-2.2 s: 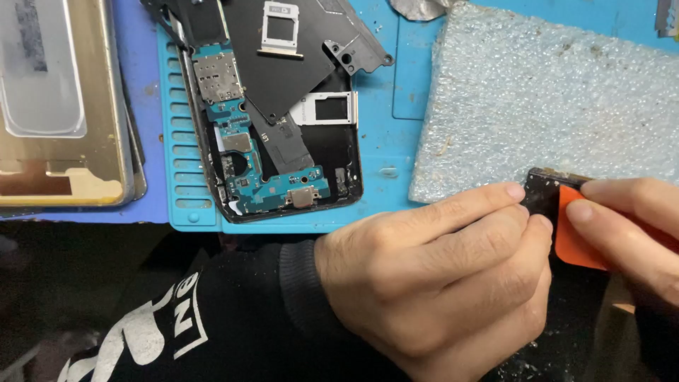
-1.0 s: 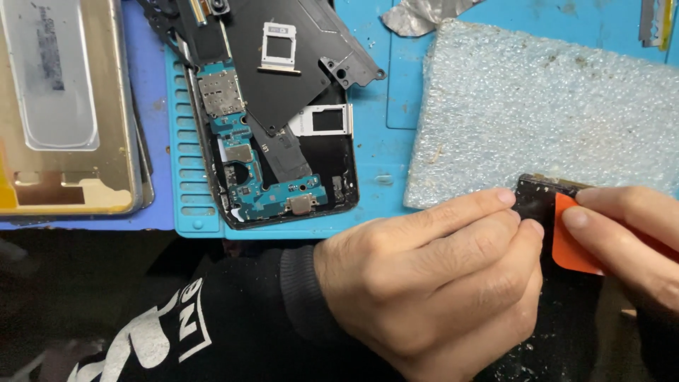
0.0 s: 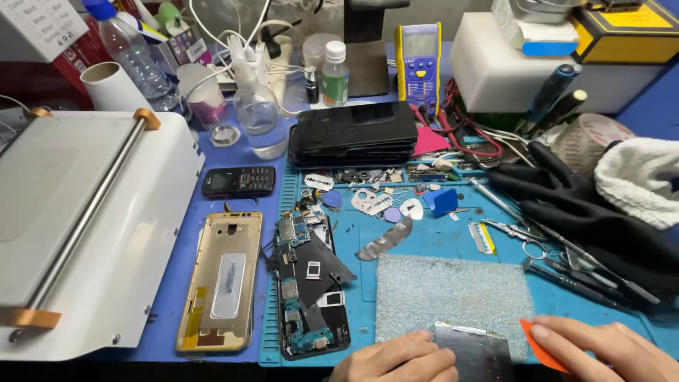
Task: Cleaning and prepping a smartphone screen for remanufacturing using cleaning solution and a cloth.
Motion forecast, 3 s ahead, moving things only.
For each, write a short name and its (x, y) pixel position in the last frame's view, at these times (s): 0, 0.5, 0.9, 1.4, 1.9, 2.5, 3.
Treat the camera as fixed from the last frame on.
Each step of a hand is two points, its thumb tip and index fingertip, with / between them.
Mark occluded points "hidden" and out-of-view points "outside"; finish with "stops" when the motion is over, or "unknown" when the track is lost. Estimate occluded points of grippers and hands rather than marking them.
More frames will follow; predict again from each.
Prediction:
black smartphone screen panel: (477, 361) (474, 371) (462, 368) (471, 372) (472, 372) (472, 376) (490, 364)
orange plastic card: (542, 346) (553, 337) (555, 328) (572, 262) (586, 269) (608, 268) (608, 268)
left hand: (444, 365)/(454, 367) (447, 353)/(451, 348) (440, 346)/(443, 335) (448, 341)/(451, 331) (452, 337)/(456, 329) (444, 352)/(460, 326) (433, 310)/(490, 274)
right hand: (554, 372)/(534, 336) (559, 366)/(557, 324) (563, 373)/(567, 319) (574, 273)/(573, 233) (611, 311)/(610, 288) outside/(496, 380) (543, 373)/(505, 348)

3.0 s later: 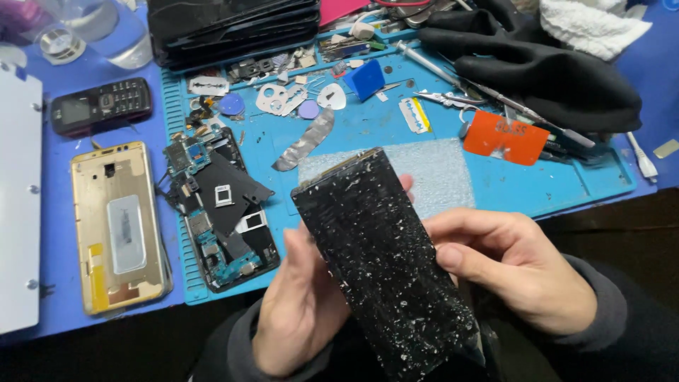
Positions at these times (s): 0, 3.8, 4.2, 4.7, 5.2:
black smartphone screen panel: (384, 265) (362, 275) (393, 301) (357, 225) (335, 196)
white cloth: (592, 25) (551, 265) (538, 313) (395, 144) (307, 38)
left hand: (299, 233)/(367, 175) (300, 226)/(393, 203) (332, 241)/(434, 247) (303, 199)/(346, 118) (278, 144)/(332, 80)
right hand: (442, 256)/(410, 243) (585, 241)/(568, 256) (602, 228)/(577, 195) (434, 195)/(439, 149) (399, 153)/(396, 137)

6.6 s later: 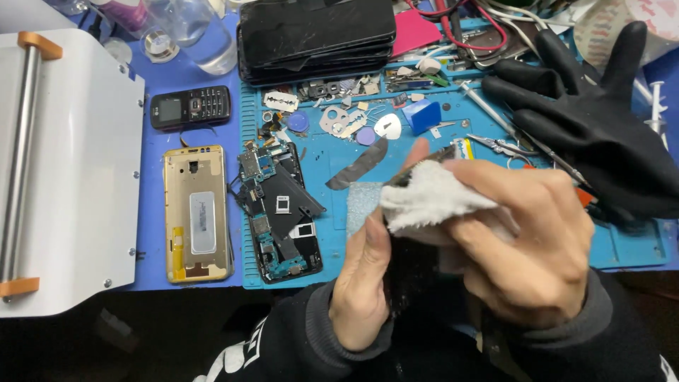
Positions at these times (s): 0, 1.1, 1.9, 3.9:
black smartphone screen panel: (414, 260) (372, 228) (346, 202) (332, 200)
white cloth: (435, 202) (435, 281) (446, 339) (556, 223)
left hand: (375, 214)/(415, 146) (325, 206)/(377, 151) (294, 171)/(360, 127) (253, 184)/(316, 129)
right hand: (466, 227)/(454, 202) (438, 283)/(442, 279) (459, 330)/(450, 331) (595, 285)/(565, 254)

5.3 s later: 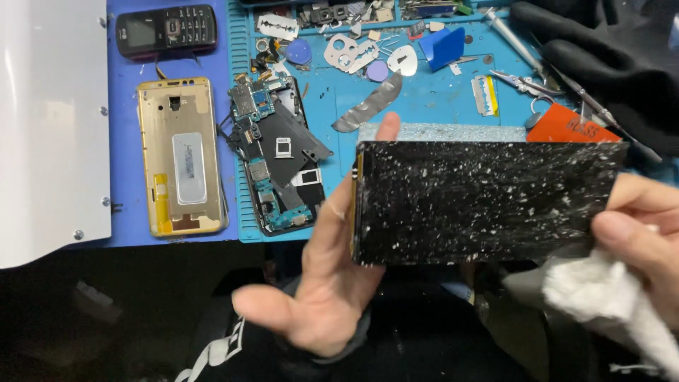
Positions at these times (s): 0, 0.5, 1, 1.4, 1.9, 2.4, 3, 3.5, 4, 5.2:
black smartphone screen panel: (486, 204) (532, 218) (482, 154) (462, 163) (422, 181) (377, 164) stops
white cloth: (599, 295) (637, 177) (595, 255) (606, 214) (557, 159) (488, 302) (226, 325) (181, 324) outside outside
clear spray bottle: outside outside outside outside outside outside outside outside (350, 333) outside
left hand: (250, 296)/(360, 196) (460, 295)/(449, 288) (438, 265)/(422, 256) (432, 297)/(419, 268) (434, 317)/(457, 253) (425, 357)/(431, 247) (240, 368)/(201, 352) (132, 331)/(168, 308) outside outside
right hand: (580, 233)/(570, 229) (599, 107)/(578, 108) (598, 198)/(554, 170) (534, 193)/(528, 203) (491, 144)/(493, 120) (522, 316)/(531, 280) (255, 271)/(215, 226) outside outside outside

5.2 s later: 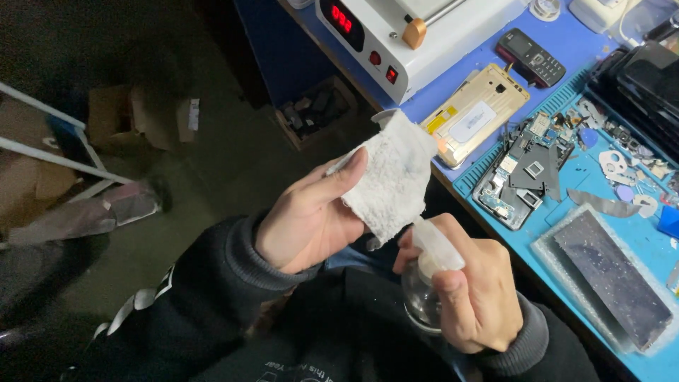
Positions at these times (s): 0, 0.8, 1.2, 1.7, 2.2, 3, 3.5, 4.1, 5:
black smartphone screen panel: (613, 279) (613, 279) (613, 279) (613, 279) (613, 279) (613, 279) (613, 279) (643, 296) (645, 303)
white cloth: (389, 177) (400, 187) (416, 201) (520, 224) (613, 379) outside outside outside outside
clear spray bottle: (430, 281) (590, 226) outside outside hidden hidden hidden hidden hidden
white foam pad: (607, 283) (607, 283) (607, 283) (607, 283) (607, 283) (607, 283) (607, 283) (607, 283) outside
curved gray foil strip: (602, 204) (602, 204) (602, 204) (602, 204) (602, 204) (602, 204) (602, 204) (602, 204) (632, 234)
left hand: (358, 161)/(406, 148) (362, 174)/(402, 160) (388, 172)/(423, 166) (506, 183)/(520, 212) (634, 356)/(636, 341) outside (648, 335)/outside (610, 330)/(674, 272) (613, 342)/outside
right hand: (440, 263)/(403, 246) outside/(588, 122) outside outside outside/(601, 363) outside outside outside outside

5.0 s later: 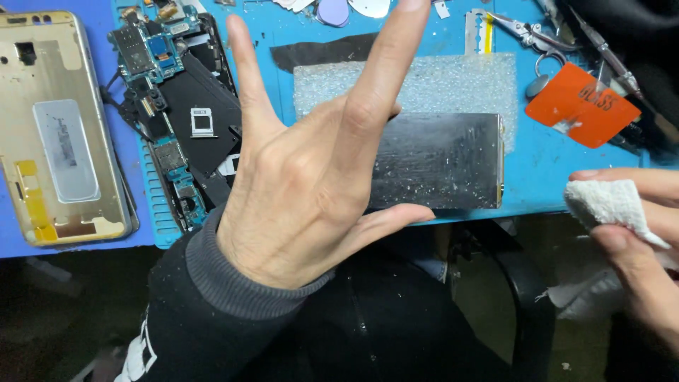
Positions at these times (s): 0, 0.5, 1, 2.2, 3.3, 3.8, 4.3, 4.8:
black smartphone screen panel: (408, 161) (416, 186) (423, 161) (419, 156) (406, 167) stops
white cloth: (610, 209) (612, 199) (612, 174) (497, 152) (450, 144) (433, 143) (444, 127) (450, 131)
white foam pad: (419, 101) (425, 126) (428, 153) (407, 161) stops
left hand: (436, 214)/(400, 46) (444, 231)/(395, 56) (441, 214)/(406, 75) (425, 212)/(393, 60) (419, 181)/(431, 175) (421, 180)/(439, 175) stops
right hand: (601, 228)/(582, 194) (607, 218)/(585, 183) (611, 189)/(595, 154) (512, 198)/(482, 156) (496, 192)/(468, 160) (487, 187)/(431, 150) (470, 168)/(444, 141) (473, 177)/(450, 146)

